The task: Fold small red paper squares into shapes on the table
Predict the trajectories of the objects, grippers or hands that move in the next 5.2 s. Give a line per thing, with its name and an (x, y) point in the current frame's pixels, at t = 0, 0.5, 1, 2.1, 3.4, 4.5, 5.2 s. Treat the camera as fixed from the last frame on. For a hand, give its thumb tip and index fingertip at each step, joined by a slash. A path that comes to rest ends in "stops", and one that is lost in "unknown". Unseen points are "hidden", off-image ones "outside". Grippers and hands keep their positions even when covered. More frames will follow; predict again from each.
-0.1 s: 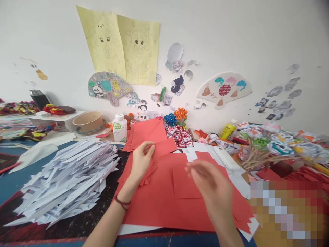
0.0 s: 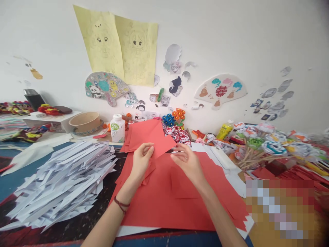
small red paper square: (162, 145) (166, 160) (168, 158) (170, 157) (168, 168) (166, 177) (168, 168)
left hand: (155, 147)/(155, 146) (163, 157)/(164, 160) (165, 157)/(164, 151) (172, 162)/(174, 156) unknown
right hand: (174, 158)/(177, 147) (169, 153)/(167, 151) (171, 153)/(171, 156) (170, 158)/(171, 158) (172, 156)/(170, 158) (170, 159)/(168, 163) (172, 157)/(171, 160)

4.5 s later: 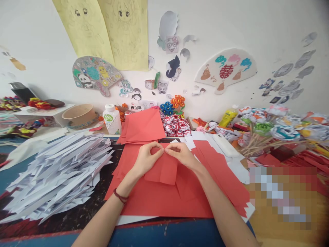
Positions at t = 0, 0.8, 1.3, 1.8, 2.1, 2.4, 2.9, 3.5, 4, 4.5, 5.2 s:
small red paper square: (162, 167) (165, 158) (165, 156) (164, 154) (164, 154) (163, 151) (164, 141) (160, 139) (161, 141) (134, 146) hidden
small red paper square: (186, 185) (186, 185) (186, 185) (186, 185) (186, 185) (186, 185) (186, 185) (186, 185) (186, 185) (188, 182) (168, 147)
right hand: (166, 150)/(165, 153) (168, 147)/(167, 150) (170, 145)/(168, 145) (170, 143)/(168, 144) (171, 142)/(168, 142) (170, 143)/(166, 140) (171, 145)/(169, 142) (175, 140)/(172, 142) (167, 144)/(167, 154) (176, 169)/(173, 162) (175, 144)/(172, 141)

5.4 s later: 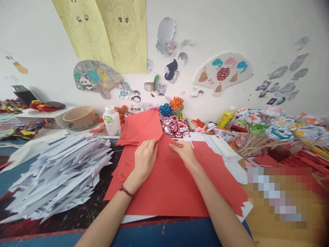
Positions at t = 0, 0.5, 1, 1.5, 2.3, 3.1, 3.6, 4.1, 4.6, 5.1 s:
small red paper square: (164, 147) (167, 142) (165, 147) (164, 148) (163, 150) (162, 158) (164, 161) (176, 146) (166, 156) (172, 147)
left hand: (156, 145)/(158, 141) (165, 151)/(168, 143) (164, 147)/(163, 146) (165, 147)/(165, 148) (166, 148)/(161, 151) (162, 145)/(161, 148) (162, 144)/(162, 151) (168, 152)/(166, 157) (164, 146)/(162, 154) (163, 148)/(158, 158)
right hand: (169, 144)/(169, 144) (168, 144)/(165, 140) (168, 144)/(168, 144) (170, 142)/(166, 145) (170, 142)/(165, 146) (169, 145)/(167, 153) (167, 146)/(165, 150) (182, 135)/(179, 136) (170, 141)/(168, 142) (180, 136)/(177, 138)

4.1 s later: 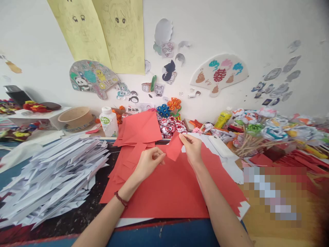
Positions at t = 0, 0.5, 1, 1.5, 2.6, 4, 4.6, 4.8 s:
small red paper square: (174, 147) (164, 158) (169, 148) (161, 159) (162, 157) (161, 146) (163, 149) (163, 151)
left hand: (166, 153)/(164, 159) (161, 147)/(160, 155) (161, 149)/(155, 159) (160, 150)/(159, 156) (158, 150)/(157, 155) (157, 147)/(156, 140) (159, 153)/(164, 143) (159, 146)/(162, 151)
right hand: (180, 136)/(177, 137) (168, 142)/(165, 143) (177, 137)/(175, 139) (165, 146)/(163, 147) (165, 152)/(164, 154) (168, 144)/(169, 149) (167, 149)/(178, 154) (171, 145)/(178, 152)

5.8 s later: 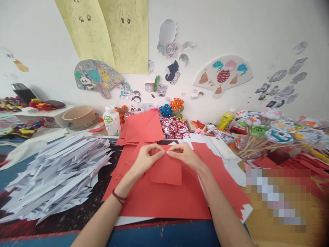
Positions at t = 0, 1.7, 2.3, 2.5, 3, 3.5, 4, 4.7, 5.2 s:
small red paper square: (166, 165) (165, 155) (165, 155) (164, 153) (162, 146) (162, 145) (162, 146) (157, 144) (159, 146)
right hand: (168, 152)/(166, 155) (170, 145)/(167, 144) (170, 145)/(167, 143) (172, 143)/(169, 143) (169, 145)/(166, 146) (170, 145)/(169, 152) (171, 144)/(168, 151) (173, 143)/(169, 151) (166, 146)/(173, 156)

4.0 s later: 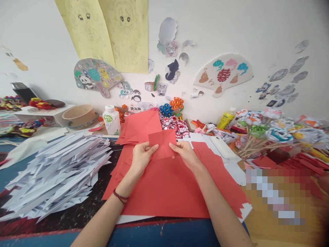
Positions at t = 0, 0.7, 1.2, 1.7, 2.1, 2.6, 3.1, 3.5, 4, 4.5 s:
small red paper square: (162, 145) (156, 143) (159, 145) (161, 146) (161, 151) (155, 141) (137, 155) hidden hidden hidden
pile of small red paper rectangles: (125, 163) (125, 163) (125, 163) (125, 163) (125, 163) (125, 163) (125, 163) (140, 165) (134, 168) (126, 166)
left hand: (160, 145)/(158, 148) (157, 143)/(156, 141) (155, 144)/(156, 146) (155, 145)/(155, 146) (157, 151)/(156, 154) (150, 142)/(148, 149) (135, 149)/(129, 152) (140, 155)/(135, 152) (141, 164)/(136, 165) (122, 158)/(124, 155)
right hand: (171, 143)/(168, 150) (172, 142)/(169, 150) (166, 145)/(173, 155) (165, 147)/(173, 156) (165, 151)/(171, 158) (169, 146)/(168, 154) (173, 146)/(172, 149) (154, 169)/(154, 169) (145, 178)/(151, 176) (154, 171)/(151, 173)

